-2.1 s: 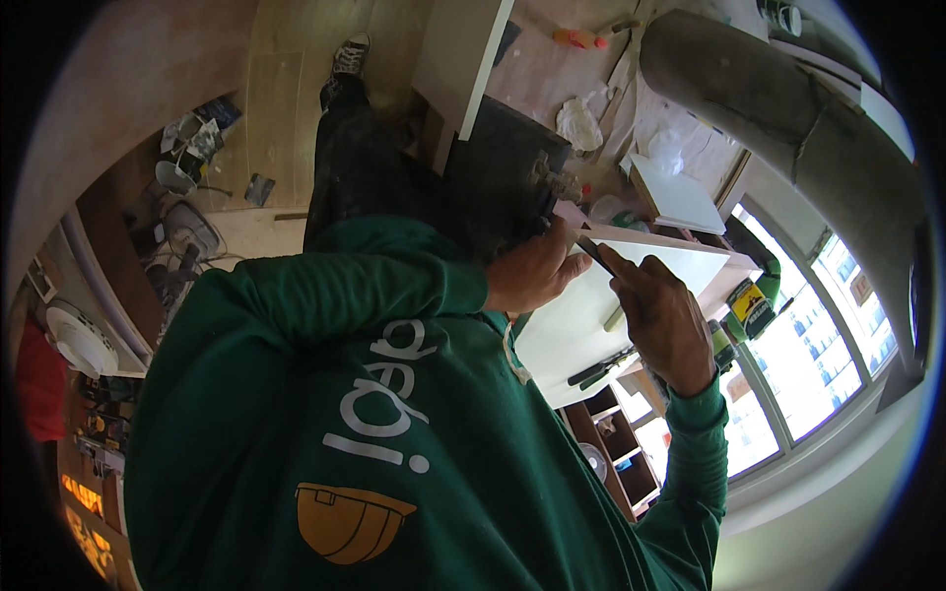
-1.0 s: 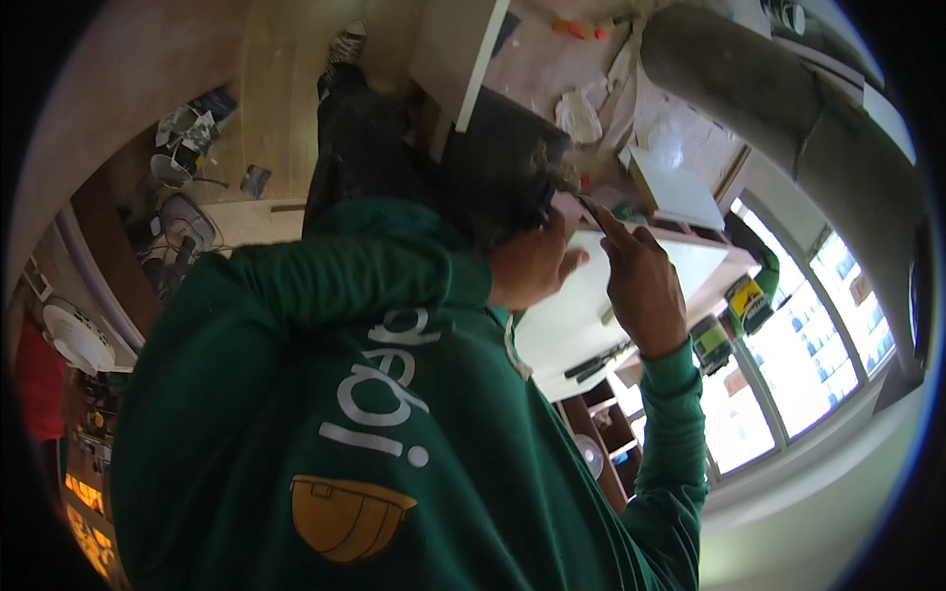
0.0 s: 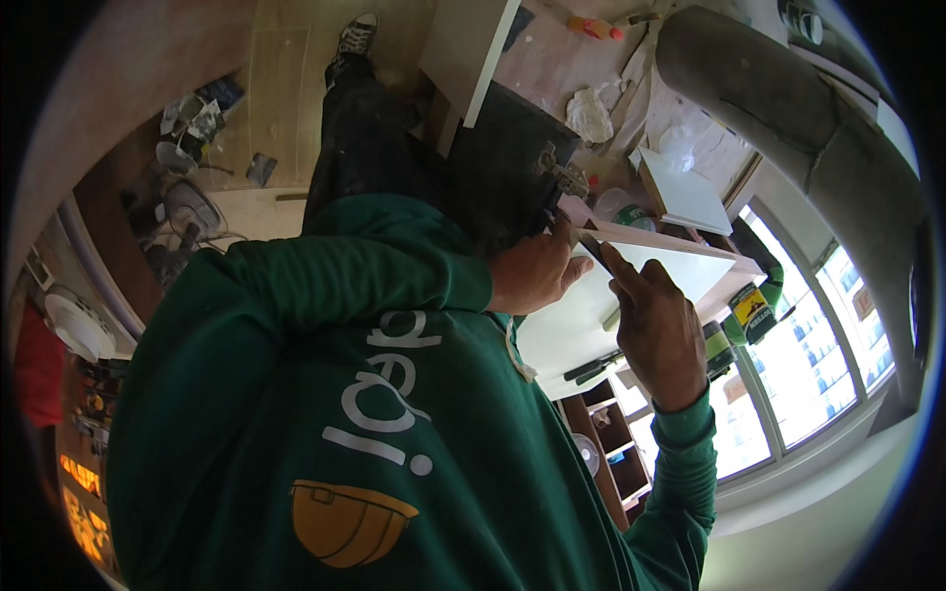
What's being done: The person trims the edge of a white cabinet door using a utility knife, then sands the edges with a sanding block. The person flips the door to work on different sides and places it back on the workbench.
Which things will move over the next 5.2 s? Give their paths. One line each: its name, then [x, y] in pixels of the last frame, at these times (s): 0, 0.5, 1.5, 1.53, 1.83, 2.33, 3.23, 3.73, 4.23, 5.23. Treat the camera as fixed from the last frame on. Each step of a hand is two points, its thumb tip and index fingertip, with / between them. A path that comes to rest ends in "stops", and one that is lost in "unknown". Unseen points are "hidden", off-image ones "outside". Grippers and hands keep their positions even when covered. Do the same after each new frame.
wooden-handled knife: [597, 253] [603, 250] [596, 244] [592, 231] [610, 242] [603, 251] [600, 249] [596, 244] [595, 238] [616, 230]
right hand: [622, 289]/[609, 246] [635, 284]/[619, 244] [629, 278]/[606, 232] [628, 275]/[605, 229] [636, 273]/[621, 238] [633, 288]/[616, 251] [635, 286]/[614, 246] [633, 277]/[610, 239] [634, 272]/[609, 235] [638, 255]/[622, 226]

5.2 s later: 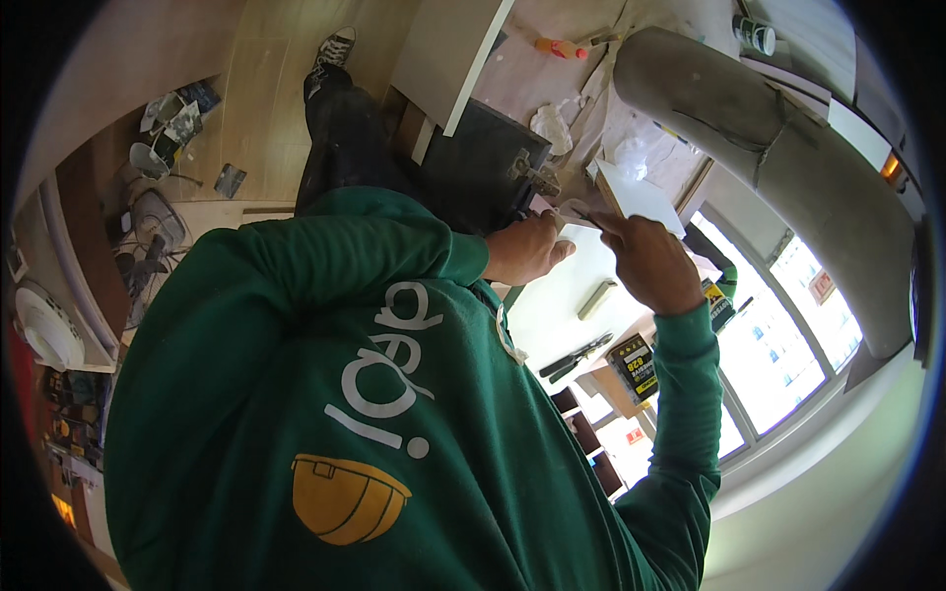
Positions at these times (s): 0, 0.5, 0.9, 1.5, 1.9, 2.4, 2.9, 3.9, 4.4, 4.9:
wooden-handled knife: [590, 219] [584, 233] [581, 235] [580, 236] [579, 235] [571, 220] [579, 234] [580, 211] [573, 225] [574, 227]
left hand: [571, 249]/[544, 229] [567, 238]/[546, 242] [568, 235]/[557, 247] [567, 235]/[552, 250] [566, 235]/[553, 248] [566, 234]/[551, 249] stops
right hand: [611, 239]/[595, 215] [615, 261]/[594, 229] [615, 262]/[592, 230] [616, 262]/[590, 231] [611, 262]/[591, 231] [601, 248]/[582, 222] [613, 260]/[592, 231] [609, 231]/[590, 207] [611, 249]/[586, 222] [611, 250]/[586, 224]

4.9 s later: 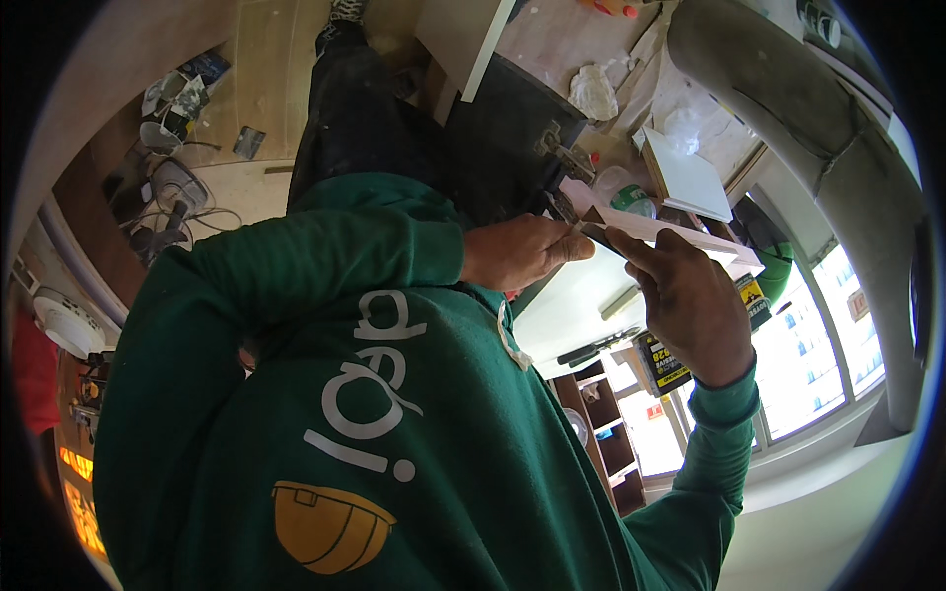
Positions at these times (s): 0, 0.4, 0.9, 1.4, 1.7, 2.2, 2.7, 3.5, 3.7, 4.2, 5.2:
wooden-handled knife: [602, 236] [588, 221] [601, 233] [594, 198] [676, 186] [615, 295] [567, 313] [556, 307] stops
left hand: [598, 242]/[576, 259] [597, 244]/[564, 271] [593, 244]/[568, 260] [593, 254]/[570, 263] [576, 231]/[588, 219] [560, 210]/[560, 199] [579, 190]/[570, 181] [540, 227]/[564, 238] [506, 269]/[533, 284] [544, 289]/[549, 280] [545, 257]/[542, 245]
right hand: [642, 271]/[617, 234] [625, 248]/[603, 218] [640, 266]/[616, 232] [631, 226]/[611, 197] [685, 228]/[683, 186] [613, 308]/[629, 279] [592, 315]/[578, 281] [591, 315]/[583, 286] [591, 313]/[583, 285] [591, 307]/[584, 279] [570, 305]/[570, 291]

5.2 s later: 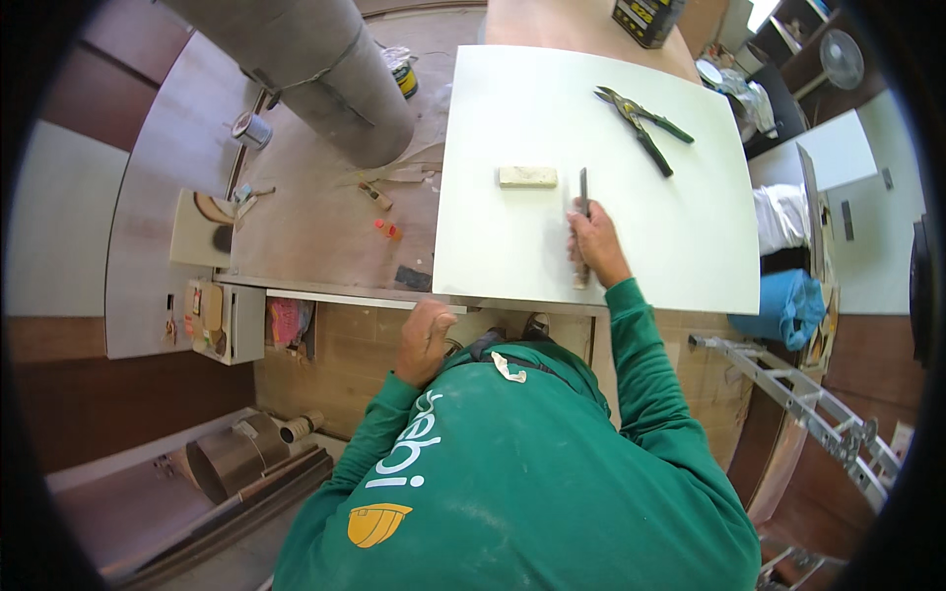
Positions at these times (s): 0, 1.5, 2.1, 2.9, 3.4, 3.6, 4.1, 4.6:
wooden-handled knife: [582, 222] [605, 135] stops
orange and black sanding block: [414, 278] [414, 278] [406, 263] [429, 283] [555, 340] [571, 314] [666, 322] [667, 327]
left hand: [451, 317]/[448, 318] [411, 284]/[400, 266] [406, 282]/[400, 271] [423, 298]/[419, 274] [511, 269]/[532, 241] [560, 258]/[581, 235] [551, 274]/[570, 241] [557, 275]/[577, 244]
right hand: [570, 212]/[571, 206] [557, 188]/[605, 173] [560, 187]/[595, 174] [411, 287]/[477, 256] [540, 324]/[594, 349] [557, 296]/[605, 319] [652, 307]/[676, 319] [672, 311]/[689, 322]

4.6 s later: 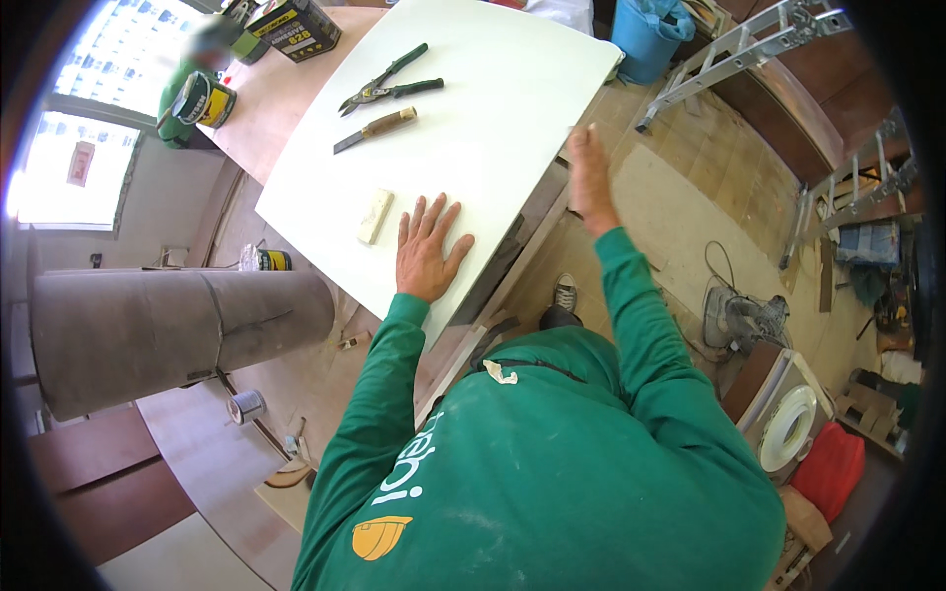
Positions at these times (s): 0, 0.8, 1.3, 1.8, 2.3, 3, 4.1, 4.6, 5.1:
orange and black sanding block: [576, 155] [567, 114] [587, 77] [577, 91] [591, 84] [551, 150] [606, 47] [608, 51] [594, 72]
right hand: [565, 143]/[590, 129] [549, 131]/[566, 95] [563, 93]/[596, 74] [556, 99]/[593, 80] [563, 101]/[592, 79] [538, 160]/[563, 121] [597, 59]/[613, 44] [592, 69]/[597, 51] [582, 81]/[603, 58]

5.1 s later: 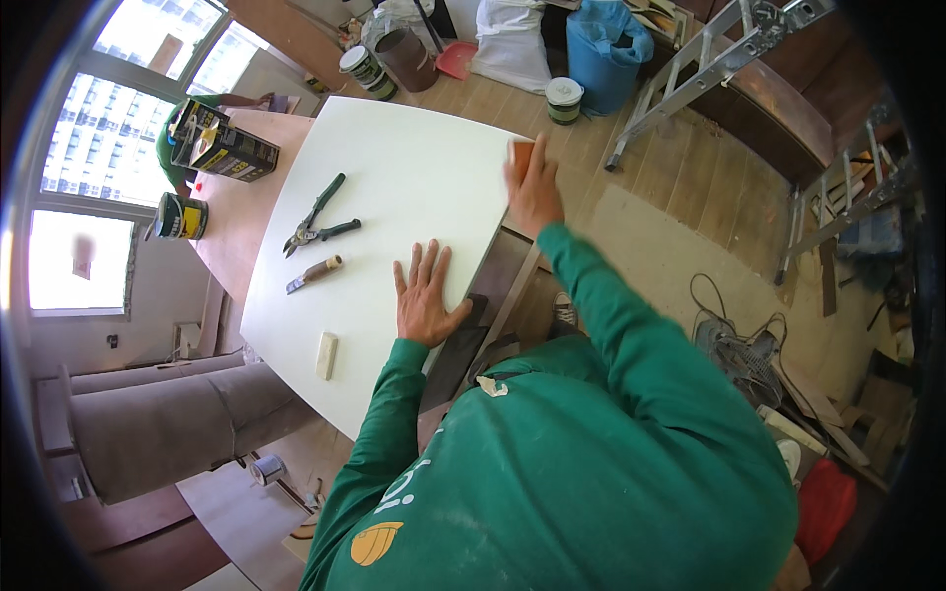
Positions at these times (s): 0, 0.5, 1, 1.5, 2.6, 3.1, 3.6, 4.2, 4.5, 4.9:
orange and black sanding block: [523, 163] [521, 192] [512, 213] [503, 222] [668, 286] [671, 282] [690, 323] [601, 213] [491, 229] [403, 270]
right hand: [513, 173]/[533, 142] [511, 189]/[536, 164] [502, 212]/[530, 178] [496, 218]/[521, 177] [665, 269]/[681, 264] [667, 273]/[684, 270] [687, 312]/[700, 308] [592, 206]/[612, 192] [504, 223]/[529, 187] [522, 165]/[532, 181]

